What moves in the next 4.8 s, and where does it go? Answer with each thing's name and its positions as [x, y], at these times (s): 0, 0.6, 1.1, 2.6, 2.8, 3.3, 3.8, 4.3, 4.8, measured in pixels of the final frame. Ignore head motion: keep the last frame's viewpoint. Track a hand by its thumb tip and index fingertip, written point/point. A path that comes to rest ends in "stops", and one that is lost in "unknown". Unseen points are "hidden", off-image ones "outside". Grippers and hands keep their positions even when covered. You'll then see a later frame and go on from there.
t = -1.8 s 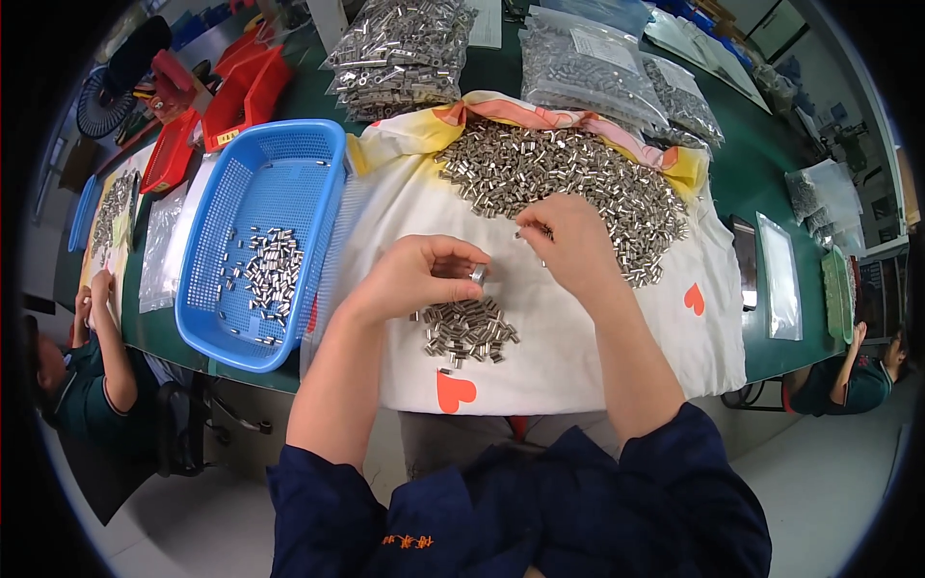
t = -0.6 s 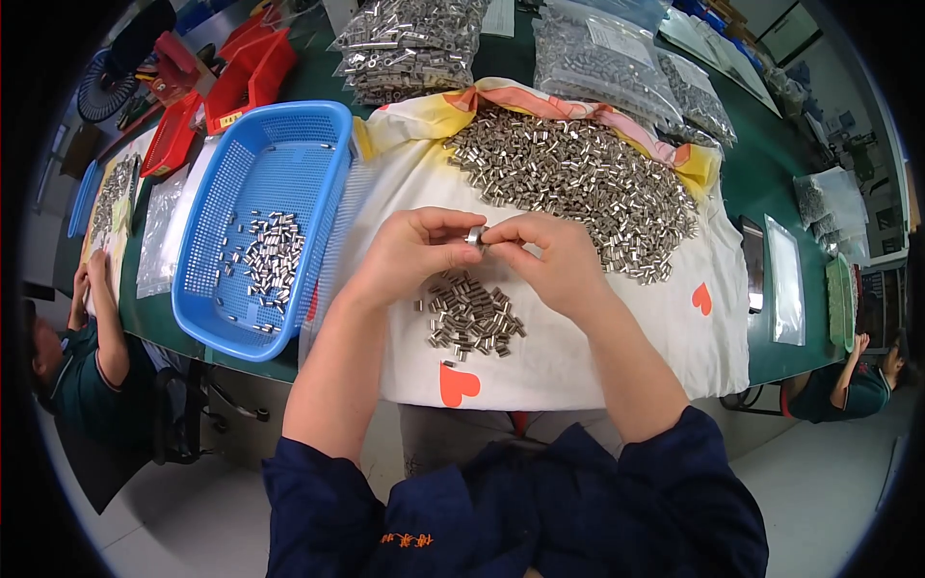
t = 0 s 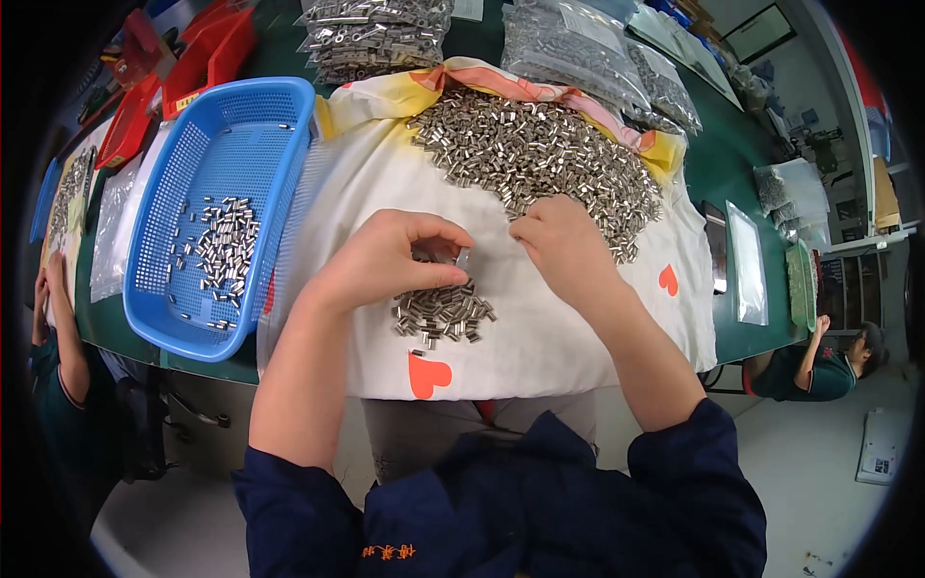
silver metal ring gauge: [462, 257] [446, 215] [444, 219] [445, 233] [444, 219] [442, 227] [451, 249] [445, 235] [445, 218]
left hand: [457, 282]/[461, 248] [447, 233]/[451, 204] [443, 236]/[446, 204] [443, 253]/[450, 221] [441, 238]/[448, 204] [443, 246]/[449, 216] [446, 269]/[456, 240] [445, 252]/[452, 222] [441, 236]/[446, 205]
right hand: [531, 238]/[519, 231] [478, 201]/[474, 189] [463, 229]/[462, 220] [490, 217]/[491, 211] [470, 229]/[465, 221] [465, 238]/[464, 227] [488, 206]/[484, 201] [480, 211]/[479, 205] [465, 228]/[463, 223]

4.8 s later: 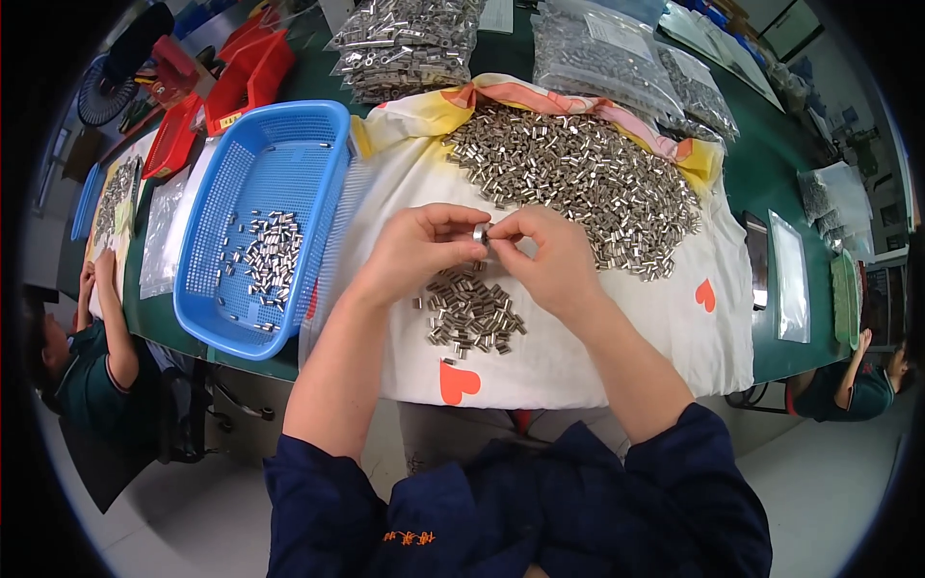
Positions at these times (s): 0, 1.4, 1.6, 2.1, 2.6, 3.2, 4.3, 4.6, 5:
silver metal ring gauge: [481, 233] [483, 235] [477, 225] [483, 228] [480, 242] [484, 242] [495, 269] [483, 245] [480, 230]
left hand: [477, 250]/[483, 219] [481, 252]/[487, 222] [475, 241]/[480, 208] [478, 247]/[485, 215] [482, 256]/[488, 227] [483, 261]/[490, 232] [490, 288]/[496, 259] [484, 263]/[490, 233] [476, 246]/[482, 215]
right hand: [499, 243]/[498, 238] [512, 221]/[510, 216] [505, 231]/[500, 225] [501, 240]/[505, 237] [504, 241]/[504, 232] [504, 216]/[501, 205] [523, 208]/[522, 199] [513, 224]/[512, 221] [498, 238]/[497, 232]

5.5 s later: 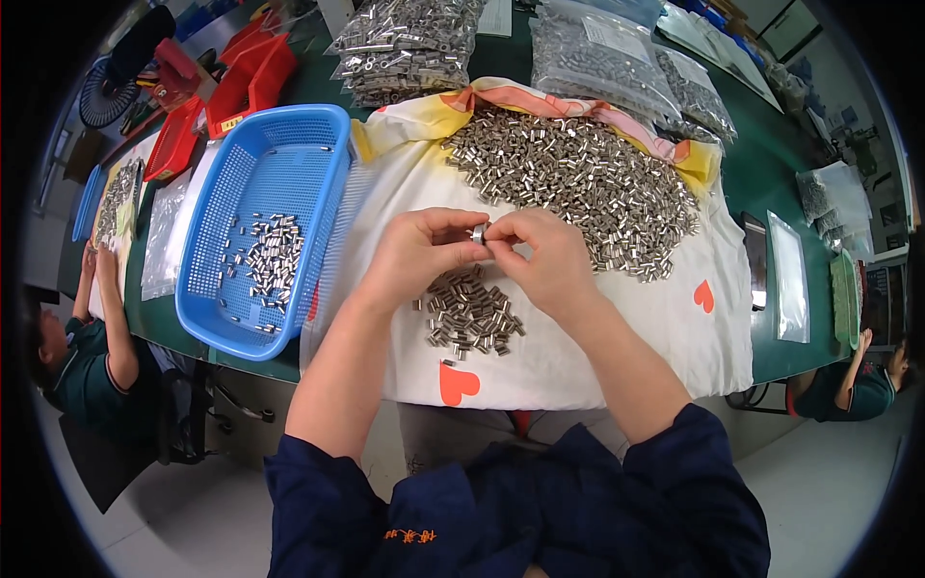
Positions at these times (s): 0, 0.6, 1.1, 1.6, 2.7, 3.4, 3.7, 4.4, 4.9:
silver metal ring gauge: [478, 234] [489, 264] [483, 241] [481, 239] [485, 243] [481, 234] [478, 245] [483, 229] [484, 235]
left hand: [476, 253]/[481, 221] [488, 285]/[495, 258] [483, 261]/[490, 232] [482, 253]/[486, 226] [479, 267]/[489, 237] [478, 250]/[483, 221] [477, 262]/[483, 234] [480, 247]/[484, 215] [486, 252]/[490, 224]
right hand: [496, 244]/[501, 238] [524, 219]/[525, 213] [520, 229]/[518, 222] [497, 248]/[499, 243] [532, 229]/[529, 224] [496, 245]/[496, 236] [505, 241]/[507, 234] [511, 237]/[504, 227] [502, 244]/[505, 235]

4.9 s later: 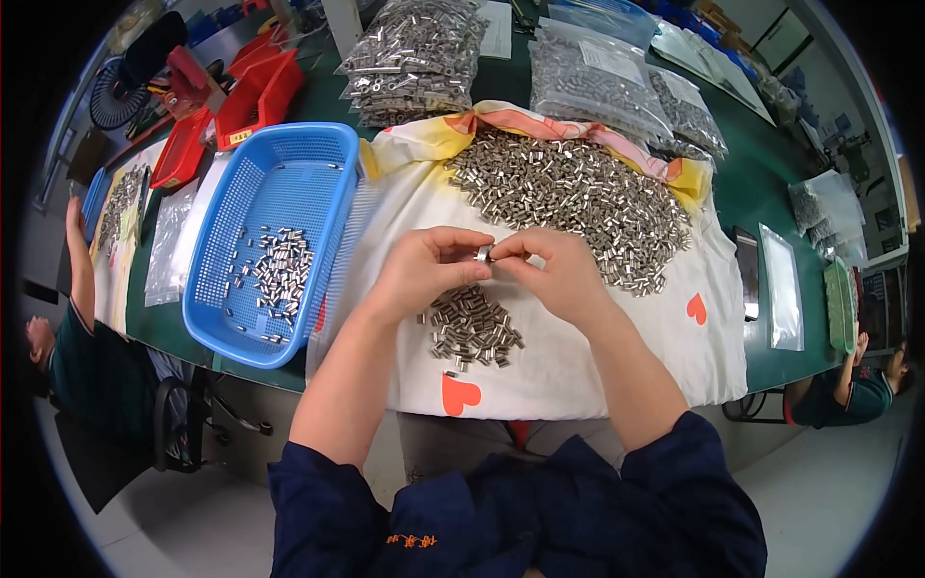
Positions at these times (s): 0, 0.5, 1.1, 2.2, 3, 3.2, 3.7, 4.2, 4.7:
silver metal ring gauge: [484, 254] [491, 279] [487, 255] [489, 285] [483, 254] [471, 254] [470, 269] [489, 279] [480, 252]
left hand: [485, 270]/[489, 244] [489, 300]/[493, 274] [483, 268]/[489, 239] [490, 305]/[495, 275] [479, 269]/[485, 241] [471, 270]/[477, 243] [469, 280]/[477, 253] [488, 300]/[493, 274] [481, 266]/[486, 239]
right hand: [501, 263]/[504, 254] [545, 251]/[548, 246] [501, 262]/[504, 255] [536, 251]/[537, 246] [496, 266]/[496, 255] [487, 265]/[487, 257] [488, 275]/[490, 263] [526, 231]/[522, 221] [517, 241]/[515, 235]

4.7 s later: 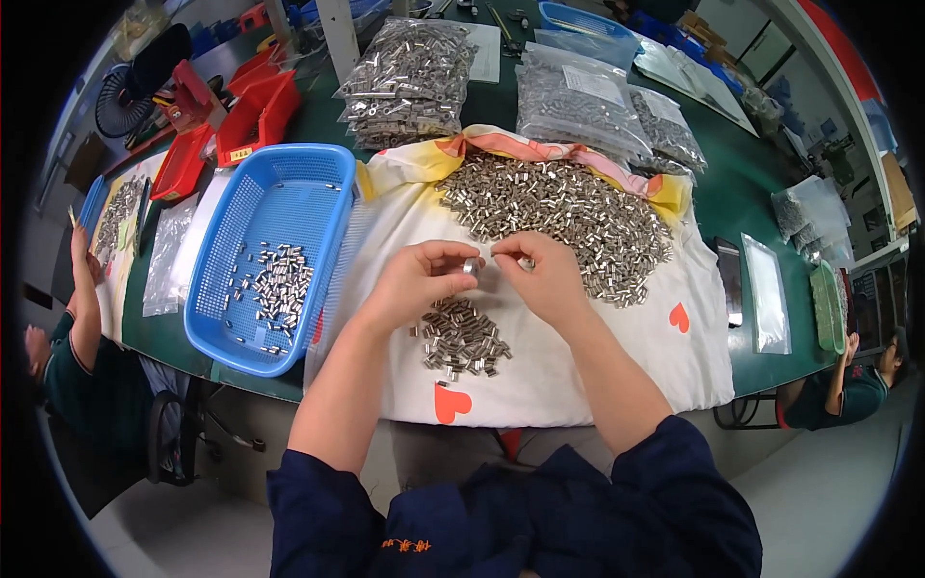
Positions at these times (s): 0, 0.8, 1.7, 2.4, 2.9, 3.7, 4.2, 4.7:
silver metal ring gauge: [471, 267] [468, 267] [478, 284] [472, 263] [472, 268] [479, 296] [478, 288] [477, 260]
left hand: [472, 281]/[477, 255] [468, 281]/[473, 256] [478, 303]/[483, 279] [469, 276]/[474, 251] [471, 281]/[475, 258] [477, 315]/[482, 292] [479, 305]/[483, 281] [475, 275]/[482, 249]
right hand: [506, 256]/[504, 251] [487, 277]/[488, 271] [515, 254]/[512, 251] [488, 274]/[486, 265] [484, 279]/[486, 273] [525, 243]/[522, 232] [518, 252]/[516, 248] [493, 263]/[488, 253]

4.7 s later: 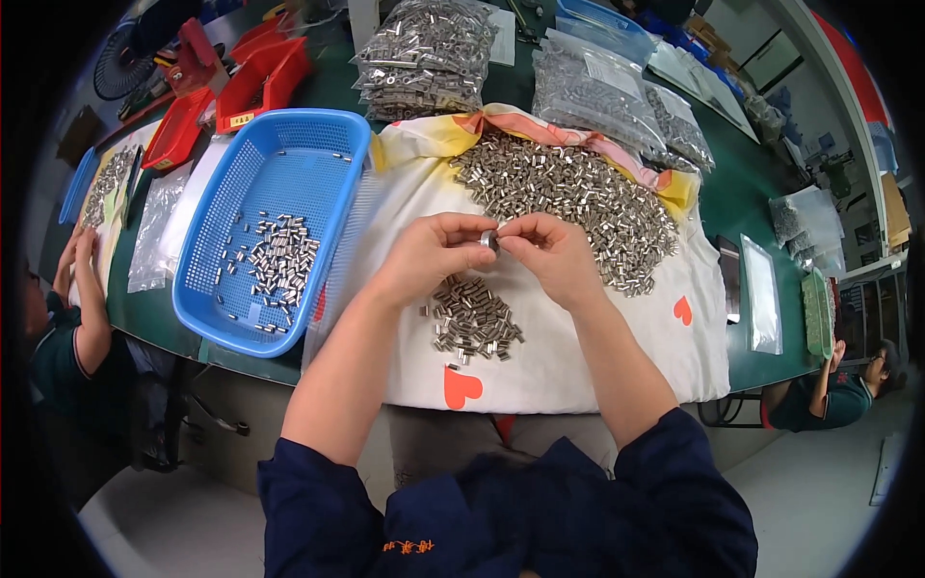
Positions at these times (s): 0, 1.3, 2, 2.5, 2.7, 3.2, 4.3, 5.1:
silver metal ring gauge: [488, 240] [477, 280] [478, 276] [476, 249] [475, 245] [472, 250] [483, 262] [483, 254]
left hand: [487, 254]/[493, 229] [475, 297]/[484, 273] [476, 292]/[485, 268] [473, 261]/[479, 234] [471, 260]/[479, 234] [470, 265]/[476, 241] [478, 277]/[490, 253] [483, 268]/[490, 243]
right hand: [506, 243]/[501, 233] [525, 246]/[522, 241] [535, 239]/[530, 233] [494, 259]/[491, 250] [494, 258]/[494, 249] [493, 262]/[496, 255] [530, 234]/[531, 228] [501, 263]/[501, 256]

